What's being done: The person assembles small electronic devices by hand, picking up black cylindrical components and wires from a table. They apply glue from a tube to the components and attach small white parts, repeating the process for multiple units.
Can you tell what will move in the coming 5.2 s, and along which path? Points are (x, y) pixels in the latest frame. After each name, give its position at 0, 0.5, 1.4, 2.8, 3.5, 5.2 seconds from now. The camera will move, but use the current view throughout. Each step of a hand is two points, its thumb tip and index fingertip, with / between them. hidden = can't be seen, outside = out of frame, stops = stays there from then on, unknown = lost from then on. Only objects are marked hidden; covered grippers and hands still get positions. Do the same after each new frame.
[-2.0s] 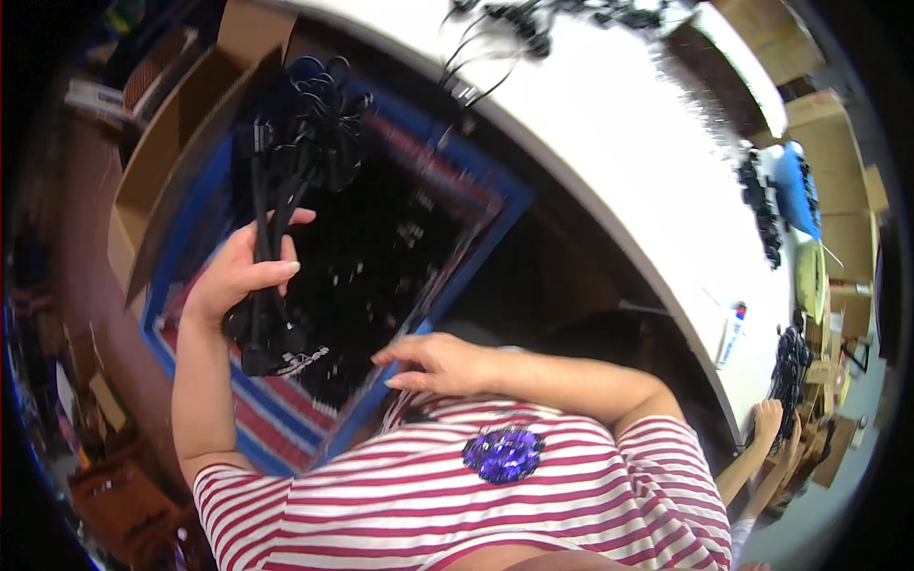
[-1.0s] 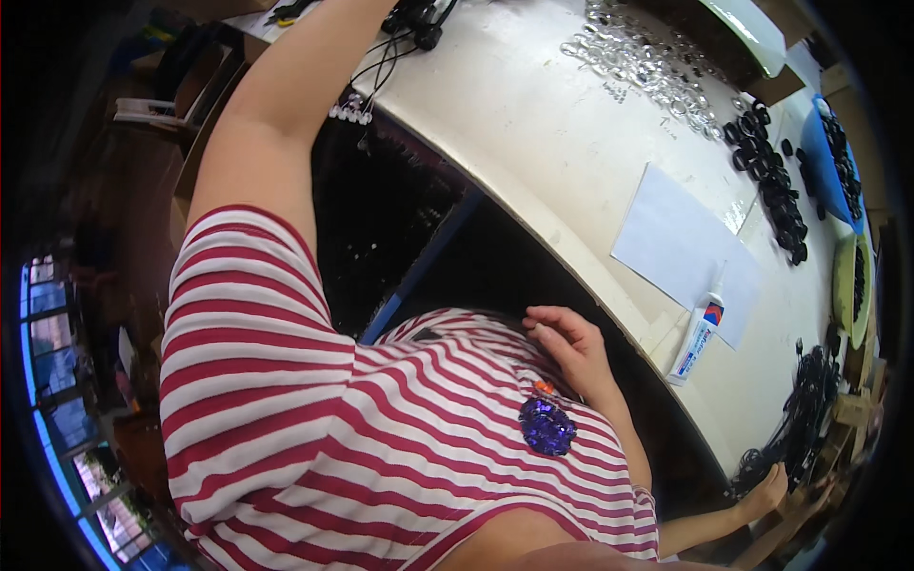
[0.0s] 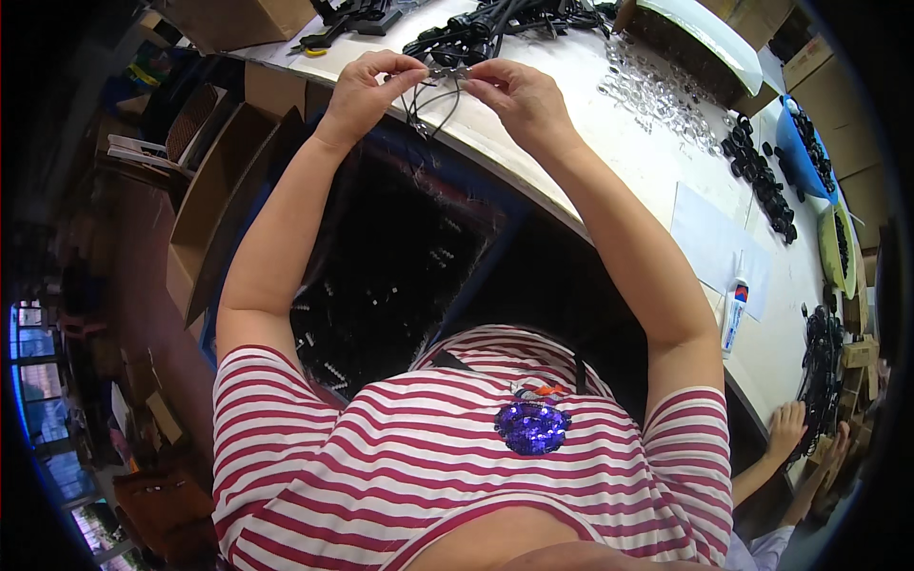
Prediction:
bundle of black wired lamp stems: (478, 31) (492, 5) (479, 19) (464, 39) stops
left hand: (422, 77)/(421, 71) (441, 74)/(441, 68) (477, 76)/(477, 72) (472, 78)/(467, 74) (457, 76)/(462, 70) (457, 86)/(460, 80)
right hand: (467, 84)/(475, 78) (469, 72)/(473, 76) (490, 64)/(494, 76) (477, 78)/(490, 79) (485, 68)/(489, 67) (476, 78)/(479, 83)

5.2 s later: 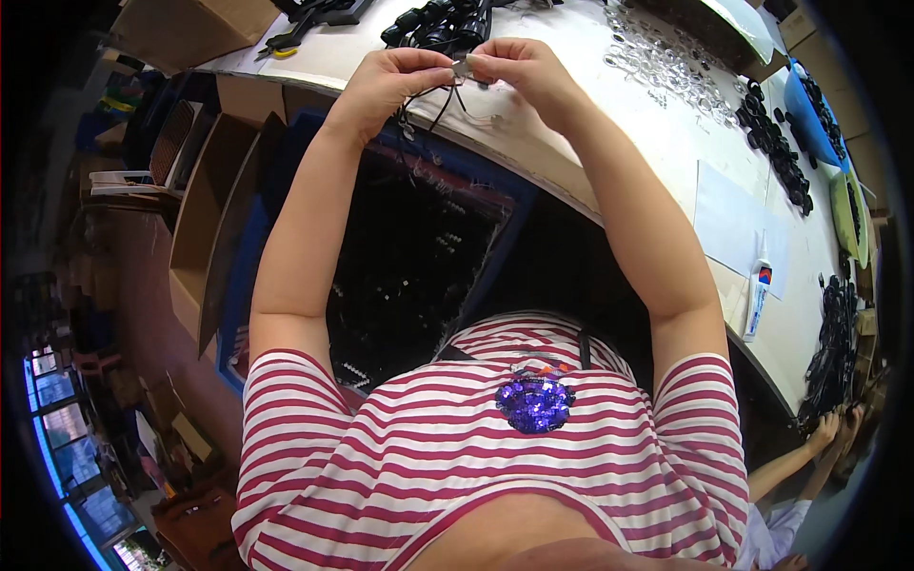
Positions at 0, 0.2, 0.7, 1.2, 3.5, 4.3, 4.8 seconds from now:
left hand: (447, 75)/(448, 67) (450, 72)/(451, 64) (458, 76)/(457, 70) (450, 75)/(449, 67) (410, 381)/(407, 379) (372, 370)/(364, 370) (357, 373)/(360, 374)

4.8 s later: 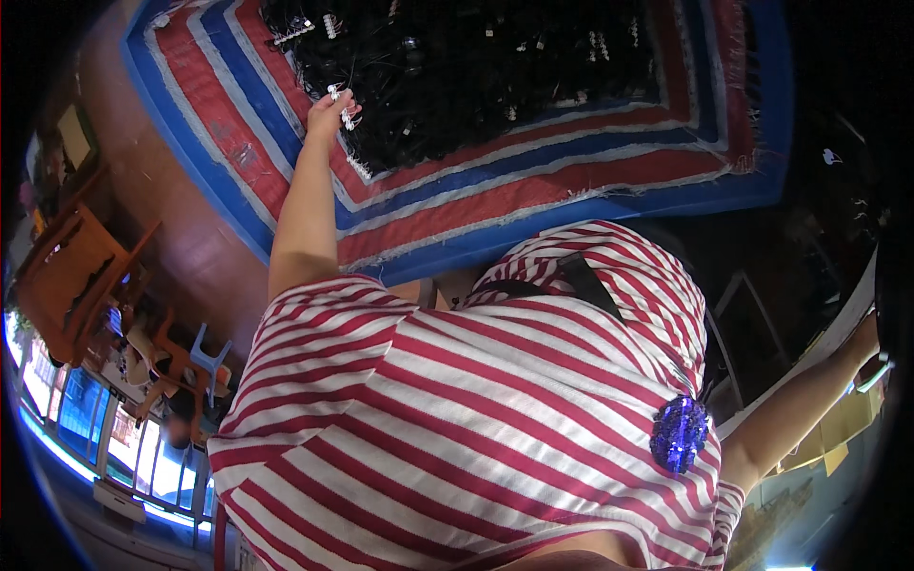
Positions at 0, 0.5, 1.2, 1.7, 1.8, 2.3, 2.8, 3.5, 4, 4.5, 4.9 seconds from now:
bundle of black wired lamp stems: (383, 93) (413, 82) (500, 89) (520, 98) (506, 87) (530, 99) (514, 112) (497, 119) (423, 131) (463, 126) (482, 147)
left hand: (349, 91)/(351, 93) (409, 99)/(409, 102) (506, 202)/(495, 173) (492, 25)/(456, 41) (527, 40)/(487, 55) (538, 64)/(550, 83) (536, 90)/(534, 96) (520, 134)/(520, 130) (414, 152)/(413, 136) (458, 146)/(452, 137) (472, 158)/(465, 146)

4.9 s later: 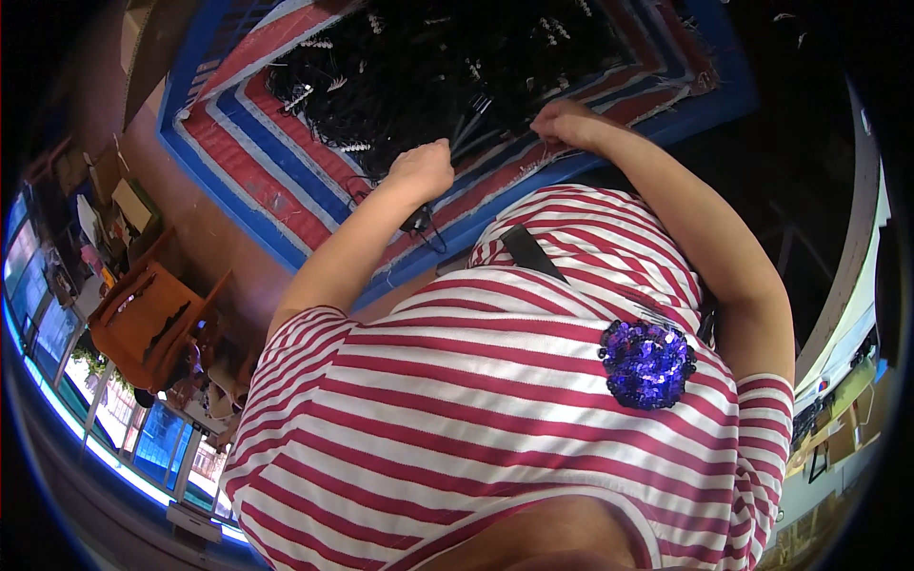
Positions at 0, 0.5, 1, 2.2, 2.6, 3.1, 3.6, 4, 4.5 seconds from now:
bundle of black wired lamp stems: (450, 154) (487, 148) (499, 160) (456, 102) (423, 105) (260, 130) (287, 128) (572, 82) (604, 98)
left hand: (442, 166)/(438, 158) (490, 166)/(475, 146) (470, 60)/(468, 72) (481, 75)/(474, 72) (432, 80)/(431, 70) (256, 98)/(278, 103) (320, 124)/(319, 100) (561, 133)/(554, 66) (469, 40)/(481, 44)
right hand: (528, 123)/(535, 127) (472, 124)/(480, 149) (495, 126)/(487, 134) (437, 114)/(459, 94) (437, 171)/(459, 109) (633, 122)/(613, 110) (531, 104)/(513, 102) (603, 66)/(558, 42) (687, 90)/(644, 55)

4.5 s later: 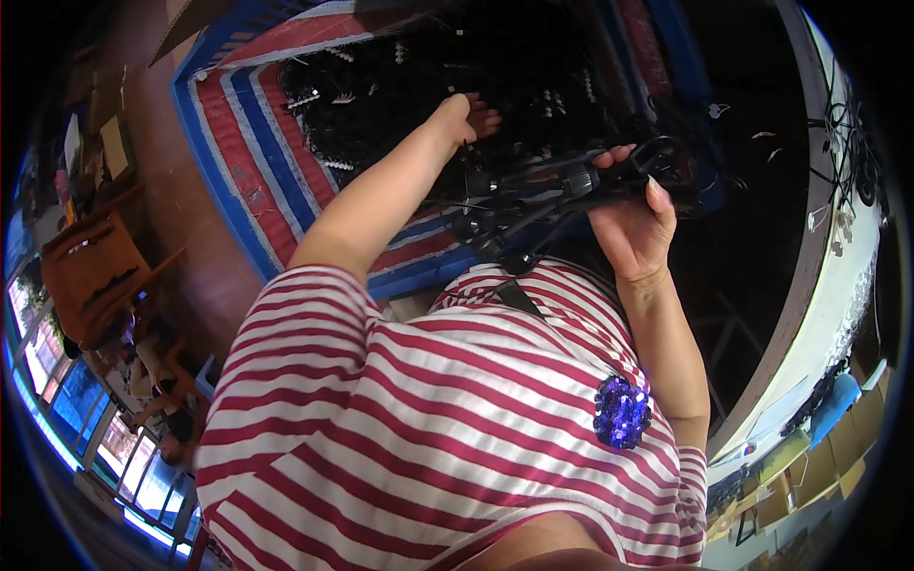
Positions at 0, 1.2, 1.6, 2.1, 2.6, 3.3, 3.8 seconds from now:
bundle of black wired lamp stems: (586, 181) (700, 270) hidden hidden hidden hidden hidden
left hand: (479, 95)/(487, 101) (576, 89)/(559, 95) unknown
right hand: (657, 187)/(629, 152) (703, 305)/(686, 226) unknown

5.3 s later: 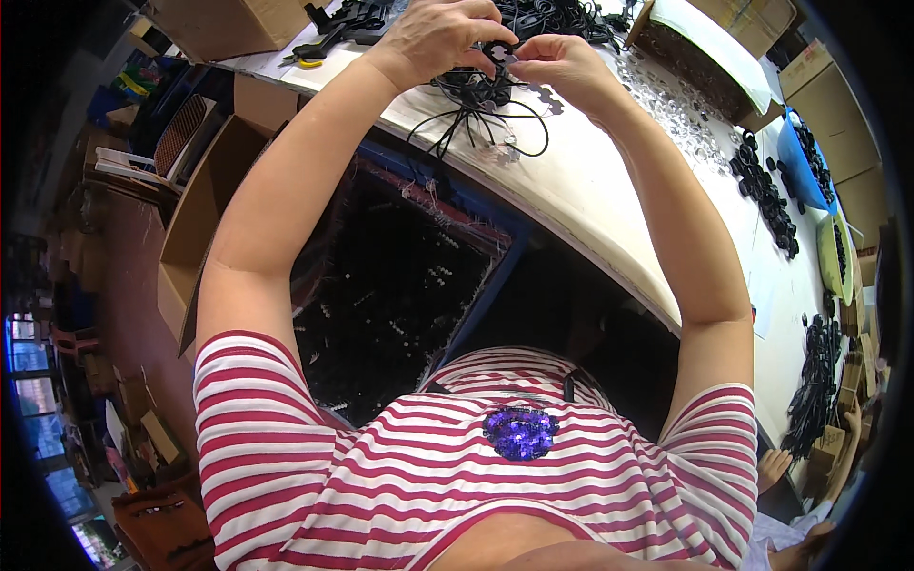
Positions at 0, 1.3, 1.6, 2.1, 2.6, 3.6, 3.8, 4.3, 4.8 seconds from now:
bundle of black wired lamp stems: (493, 60) (471, 46) (499, 39) (498, 37) (507, 37) (502, 51) (490, 48) (496, 57) (498, 53)
left hand: (491, 67)/(508, 38) (453, 74)/(449, 85) (480, 76)/(480, 76) (459, 94)/(455, 69) (462, 86)/(470, 80) (333, 46)/(346, 52) (352, 24)/(332, 10) (431, 75)/(427, 73) (467, 67)/(464, 78)
right hand: (510, 69)/(511, 66) outside outside outside outside (538, 7)/(544, 2) (525, 15)/(528, 9) (542, 19)/(542, 13) (537, 9)/outside

